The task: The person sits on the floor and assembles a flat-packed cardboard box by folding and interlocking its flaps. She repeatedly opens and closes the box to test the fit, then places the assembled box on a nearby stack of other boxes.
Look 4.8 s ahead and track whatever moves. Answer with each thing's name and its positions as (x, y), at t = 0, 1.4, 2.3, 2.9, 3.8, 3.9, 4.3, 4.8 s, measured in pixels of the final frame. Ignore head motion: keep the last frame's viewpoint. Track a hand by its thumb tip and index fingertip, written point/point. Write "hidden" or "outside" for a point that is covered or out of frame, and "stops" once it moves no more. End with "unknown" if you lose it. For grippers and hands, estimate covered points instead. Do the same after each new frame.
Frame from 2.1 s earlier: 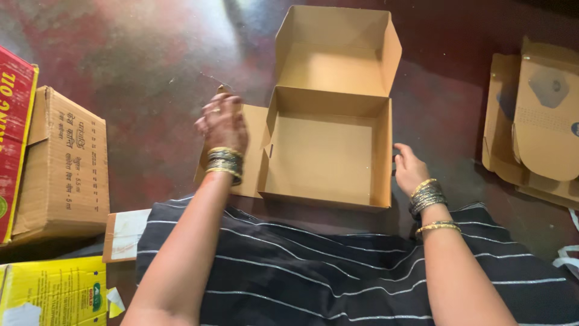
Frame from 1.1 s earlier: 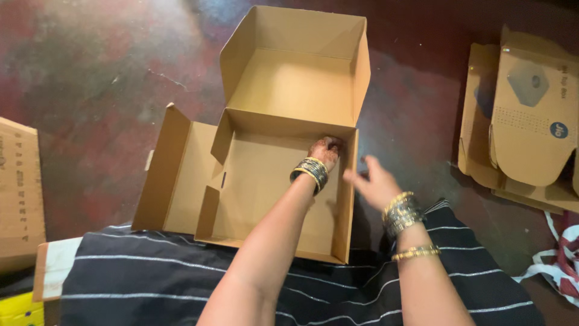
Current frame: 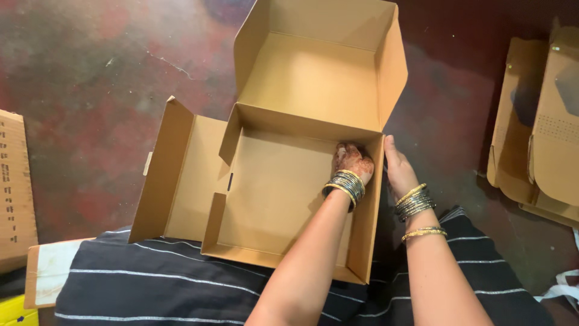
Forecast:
left hand: (366, 158)/(348, 140) (361, 167)/(348, 160) (363, 158)/(353, 159) (344, 218)/(345, 212) (345, 216)/(337, 211) (344, 215)/(336, 209) (334, 216)/(331, 209) (333, 280)/(328, 262)
right hand: (391, 138)/(374, 142) (368, 168)/(367, 152) (364, 150)/(366, 150) (361, 206)/(367, 187) (368, 185)/(394, 168) (369, 185)/(394, 158) (343, 205)/(342, 205) (340, 245)/(335, 238)

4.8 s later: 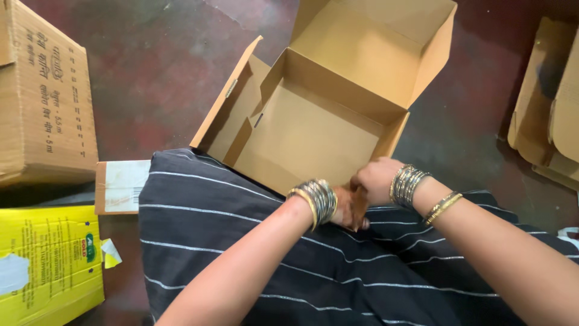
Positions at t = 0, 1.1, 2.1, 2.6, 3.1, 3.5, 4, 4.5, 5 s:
brown cardboard box with hinged lid: (335, 101) (349, 71) (380, 69) (408, 73) (400, 74) (390, 70) (395, 78) (407, 87) (411, 99)
left hand: (357, 225)/(351, 213) (336, 182)/(344, 180) (293, 124)/(263, 133) (270, 114)/(265, 111) (260, 114)/(261, 114) (259, 116)/(256, 113) (257, 117)/(256, 115) (262, 121)/(262, 117) (271, 122)/(274, 119)
right hand: (365, 192)/(358, 190) (358, 186)/(356, 166) (296, 167)/(293, 158) (313, 129)/(307, 127) (323, 131)/(310, 133) (329, 137)/(324, 136) (322, 138)/(321, 139) (280, 144)/(270, 141) (290, 144)/(266, 143)

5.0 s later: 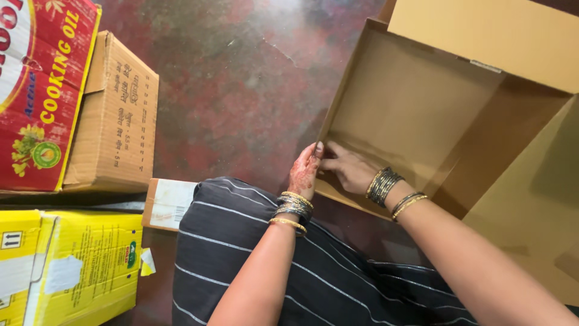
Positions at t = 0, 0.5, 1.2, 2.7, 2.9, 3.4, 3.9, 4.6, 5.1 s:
brown cardboard box with hinged lid: (461, 140) (462, 146) (463, 143) (478, 173) (475, 162) (462, 162) (424, 130) (402, 109) (401, 102)
left hand: (319, 147)/(320, 143) (319, 145)/(320, 149) (320, 145)/(328, 152) (333, 156)/(343, 147) (329, 154)/(335, 139) (328, 148)/(326, 141) (294, 138)/(300, 142) (268, 141)/(253, 135) (307, 175)/(297, 135)
right hand: (334, 170)/(312, 166) (338, 179)/(314, 170) (342, 182)/(314, 176) (359, 209)/(327, 188) (355, 202)/(339, 180) (383, 201)/(373, 174) (407, 212)/(398, 202) (358, 243)/(363, 204) (386, 208)/(380, 181)

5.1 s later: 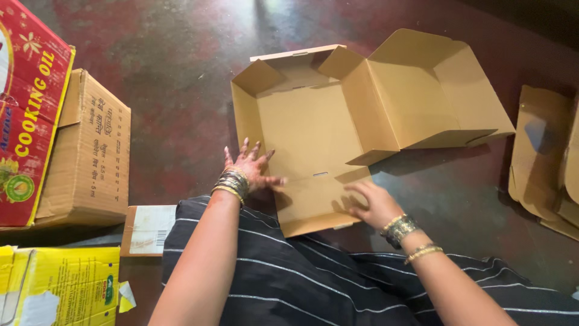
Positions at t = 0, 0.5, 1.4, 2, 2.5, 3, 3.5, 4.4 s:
brown cardboard box with hinged lid: (357, 118) (361, 121) (359, 118) (343, 119) (342, 124) (343, 126) (342, 127) (338, 127)
left hand: (282, 187)/(270, 152) (260, 222)/(257, 172) (285, 182)/(270, 149) (293, 201)/(289, 145) (284, 120)/(271, 92) (266, 107)/(245, 91) (265, 72)/(256, 55) (237, 142)/(222, 147)
right hand: (354, 212)/(347, 188) (384, 186)/(377, 188) (342, 206)/(346, 177) (331, 161)/(332, 158) (326, 90)/(321, 75) (319, 97)/(330, 76) (316, 94)/(327, 78) (314, 106)/(316, 91)

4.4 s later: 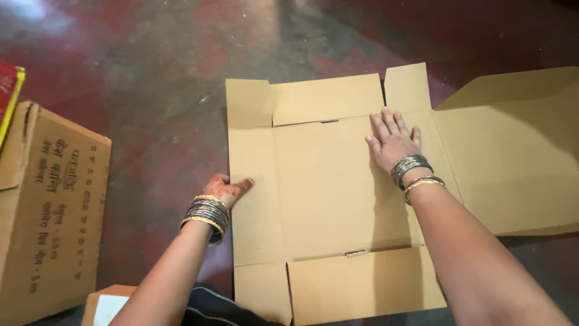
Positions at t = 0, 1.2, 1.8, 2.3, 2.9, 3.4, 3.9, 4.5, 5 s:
brown cardboard box with hinged lid: (403, 177) (406, 177) (446, 172) (498, 186) (528, 196) (504, 207) (467, 206) (464, 225) (458, 233)
left hand: (253, 181)/(232, 180) outside outside (575, 26)/outside outside/(550, 82) (525, 110)/(531, 104) (530, 97)/(506, 93) (568, 167)/(545, 152) outside/(577, 189)
right hand: (369, 136)/(374, 113) (424, 264)/(420, 241) (382, 293)/(401, 237) (444, 263)/(452, 234) (366, 265)/(357, 255) (550, 295)/outside (450, 318)/(500, 271) (452, 318)/(459, 271) (497, 248)/(529, 184)

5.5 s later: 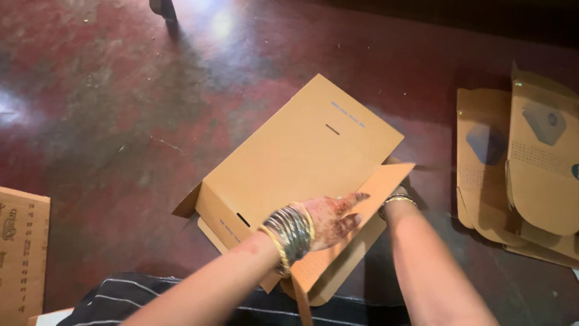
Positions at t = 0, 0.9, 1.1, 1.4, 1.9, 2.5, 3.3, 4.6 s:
brown cardboard box with hinged lid: (299, 181) (306, 189) (308, 189) (312, 192) (298, 190) (292, 205) (299, 196) (315, 204)
left hand: (342, 218)/(364, 196) (358, 218)/(308, 157) (353, 209)/(309, 149) (340, 191)/(304, 133) (344, 217)/(317, 164) (327, 214)/(315, 176) (309, 144)/(295, 112) (283, 148)/(259, 134)
right hand: (362, 192)/(372, 143) (354, 182)/(364, 165) (359, 164)/(360, 153) (424, 131)/(359, 130) (360, 169)/(353, 164) unknown

